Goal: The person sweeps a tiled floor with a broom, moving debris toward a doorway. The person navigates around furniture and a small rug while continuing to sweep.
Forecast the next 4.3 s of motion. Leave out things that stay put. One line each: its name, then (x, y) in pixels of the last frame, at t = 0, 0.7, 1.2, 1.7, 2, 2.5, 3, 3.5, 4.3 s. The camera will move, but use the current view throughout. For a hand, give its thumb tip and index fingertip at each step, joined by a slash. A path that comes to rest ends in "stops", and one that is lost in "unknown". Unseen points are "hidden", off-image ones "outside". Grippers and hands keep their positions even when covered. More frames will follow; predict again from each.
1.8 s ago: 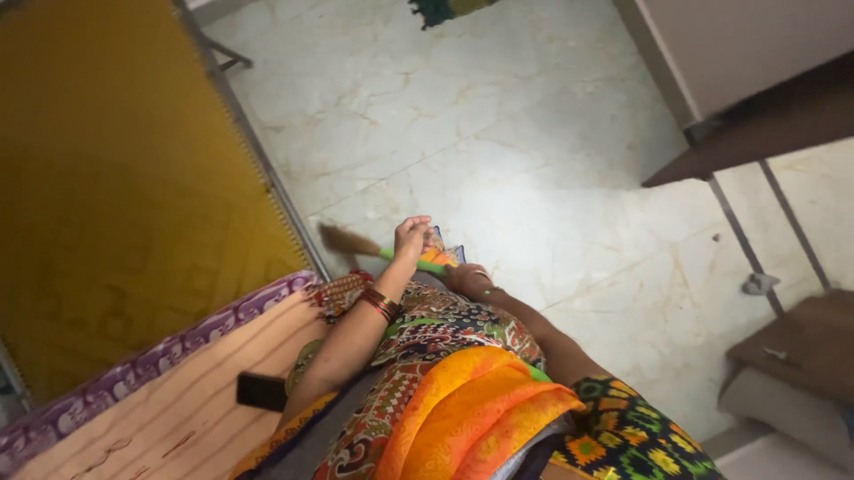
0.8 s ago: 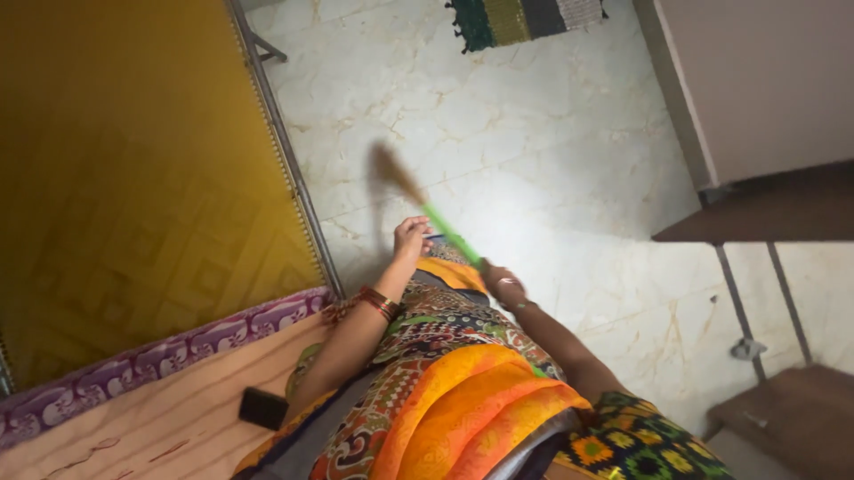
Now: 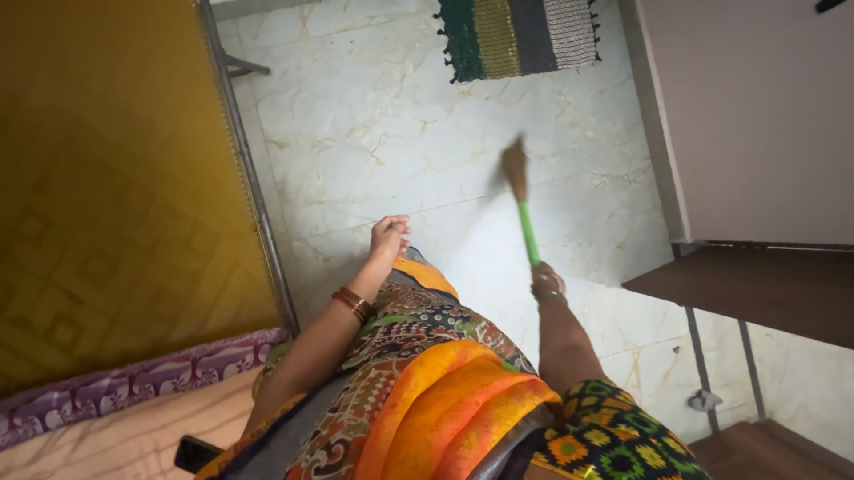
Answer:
grass broom with green handle: (523, 211) (411, 135) (285, 30) (407, 96) (512, 186) (493, 177) (578, 292) (540, 142) (618, 132)
left hand: (402, 224)/(406, 221) (405, 174)/(411, 171) (266, 97)/(273, 94) (332, 78)/(339, 78) (396, 103)/(403, 102) (499, 164)/(505, 166) (520, 184)/(526, 188) (550, 161)/(555, 165) (588, 90)/(591, 97)
right hand: (535, 264)/(531, 275) (443, 209)/(448, 206) (330, 71)/(334, 73) (412, 152)/(419, 156) (485, 220)/(477, 231) (491, 236)/(494, 245) (536, 308)/(527, 319) (516, 204)/(518, 214) (561, 169)/(557, 183)

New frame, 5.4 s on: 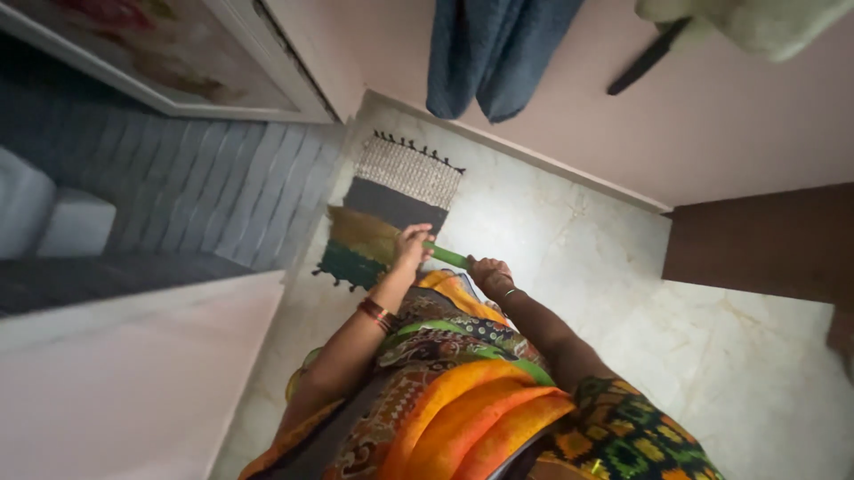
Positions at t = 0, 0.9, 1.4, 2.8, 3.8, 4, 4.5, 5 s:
grass broom with green handle: (422, 247) (577, 248) (658, 277) (682, 404) (643, 357) (713, 337) (650, 432) (747, 391)
left hand: (426, 229)/(430, 225) (442, 222)/(447, 219) (524, 255)/(528, 253) (703, 300)/(704, 304) (722, 289)/(719, 295) (730, 281)/(728, 287) (727, 295)/(724, 300) (753, 357)/(750, 360)
right hand: (473, 267)/(476, 264) (566, 295)/(563, 302) (634, 317)/(628, 323) (649, 442)/(644, 444) (605, 335)/(596, 340) (648, 335)/(636, 342) (635, 389)/(623, 388) (672, 409)/(665, 415)

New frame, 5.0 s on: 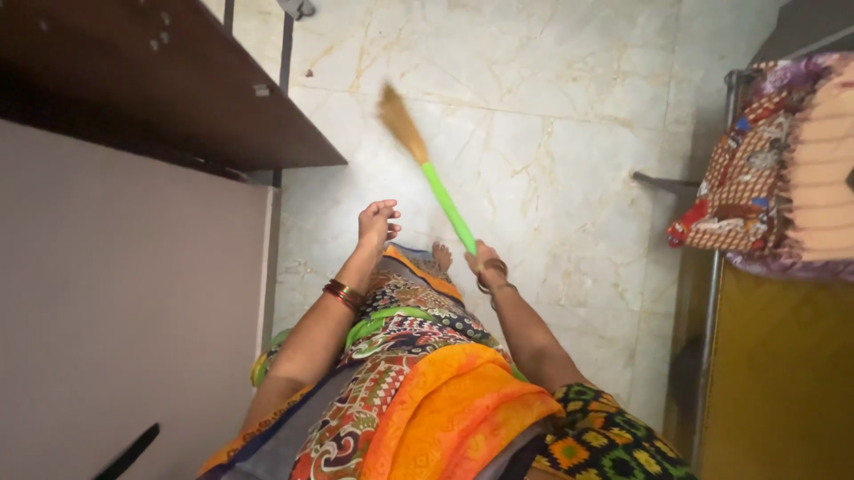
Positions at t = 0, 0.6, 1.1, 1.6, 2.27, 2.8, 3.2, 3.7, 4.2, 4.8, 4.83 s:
grass broom with green handle: (430, 173) (583, 217) (457, 160) (576, 154) (478, 56) (463, 52) (537, 1) (667, 24) (513, 10) outside outside
left hand: (390, 210)/(394, 205) (415, 186)/(419, 181) (444, 164)/(449, 163) (461, 123)/(466, 121) (433, 66)/(438, 65) (433, 52)/(436, 50) (467, 13)/(469, 10) (476, 12)/(477, 11) outside outside outside
right hand: (466, 254)/(475, 249) (556, 253)/(557, 257) (495, 226)/(503, 225) (551, 190)/(552, 203) (503, 125)/(503, 129) (508, 92)/(512, 100) (597, 58)/(597, 56) (657, 56)/(656, 70) (568, 50)/(569, 48) (594, 2)/(598, 17) (587, 2)/(591, 16)

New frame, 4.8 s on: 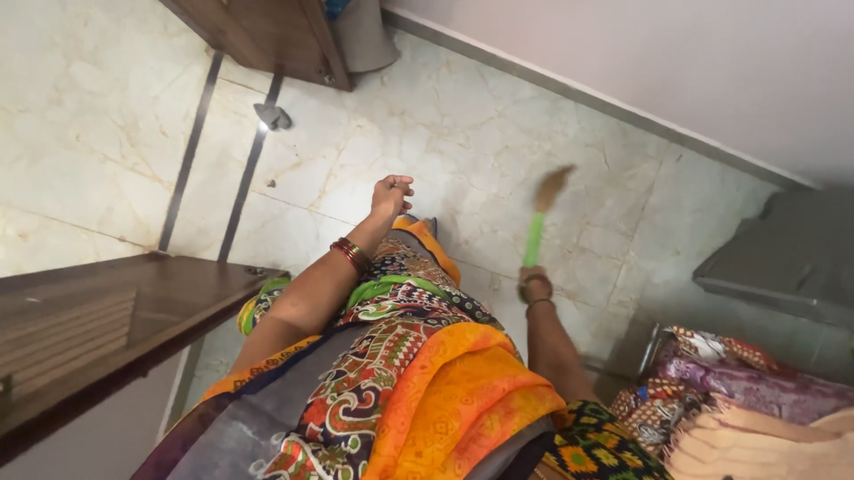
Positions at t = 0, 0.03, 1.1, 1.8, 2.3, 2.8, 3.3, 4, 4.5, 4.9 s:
grass broom with green handle: (538, 221) (524, 214) (500, 96) (415, 94) (354, 106) (292, 147) (364, 131) (238, 65) (377, 68) (485, 60)
crumpled grey cloth scrap: (274, 116) (274, 116) (274, 116) (274, 116) (274, 116) (274, 116) (274, 116) (183, 87) hidden hidden
left hand: (406, 185)/(412, 181) (404, 183)/(410, 178) (402, 103)/(406, 100) (375, 123)/(378, 119) (339, 175)/(340, 169) (290, 217)/(288, 209) (280, 242)/(276, 235) (283, 193)/(278, 189) (295, 201)/(291, 195) (332, 233)/(327, 226)
right hand: (518, 268)/(522, 277) (512, 266)/(516, 273) (530, 141)/(536, 148) (485, 116)/(485, 109) (438, 126)/(438, 121) (376, 166)/(379, 160) (394, 147)/(403, 146) (326, 75)/(325, 73) (467, 45)/(466, 37) (539, 76)/(553, 74)

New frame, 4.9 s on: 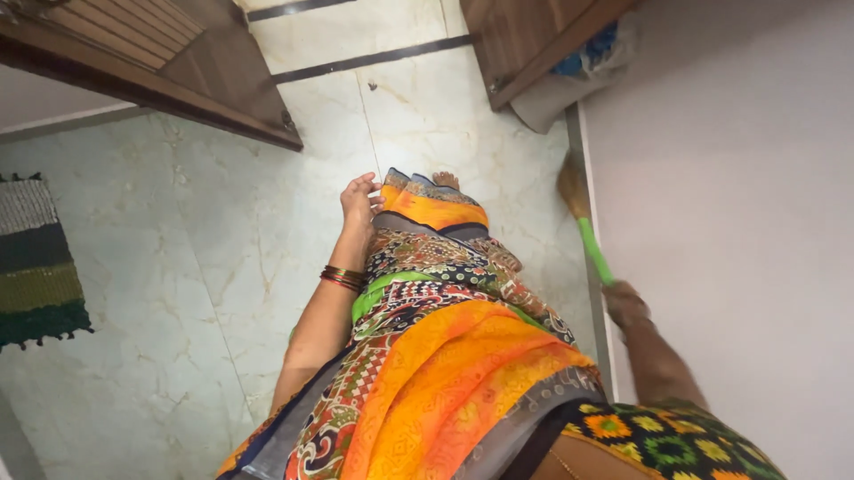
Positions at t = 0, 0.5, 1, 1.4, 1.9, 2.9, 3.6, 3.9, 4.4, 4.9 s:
grass broom with green handle: (586, 228) (491, 151) (460, 87) (479, 120) (421, 114) (350, 86) (315, 14) outside outside outside
left hand: (369, 184)/(372, 176) (357, 180)/(359, 172) (375, 153)/(374, 144) (371, 163)/(370, 155) (369, 151)/(367, 143) (292, 92)/(294, 85) (278, 60)/(279, 56) (283, 38)/(283, 35) outside outside
right hand: (599, 281)/(605, 289) (528, 223)/(535, 223) (532, 150)/(539, 139) (552, 100)/(552, 101) (503, 123)/(505, 114) (425, 97)/(433, 92) (385, 26)/(394, 25) outside outside outside

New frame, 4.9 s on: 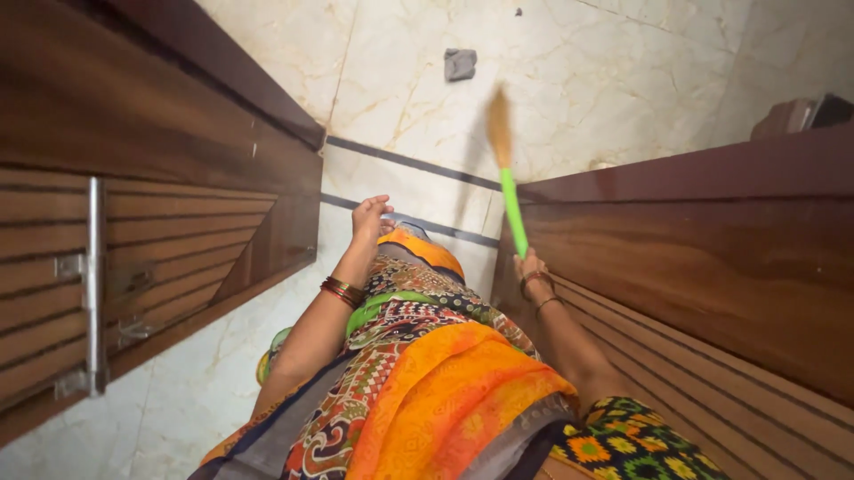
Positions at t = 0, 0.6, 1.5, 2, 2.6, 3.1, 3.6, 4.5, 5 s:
grass broom with green handle: (507, 177) (442, 163) (436, 95) (512, 62) (560, 70) (449, 206) (479, 78) (559, 119) (579, 112)
left hand: (382, 206)/(386, 198) (341, 119)/(346, 115) (336, 59)/(339, 54) (404, 6)/(409, 5) outside outside outside outside outside
right hand: (512, 253)/(524, 252) (461, 212)/(470, 215) (472, 135)/(482, 137) (544, 127)/(554, 124) (533, 152)/(542, 162) (388, 235)/(380, 254) (428, 112)/(422, 127) (517, 110)/(512, 119) (540, 123)/(543, 130)

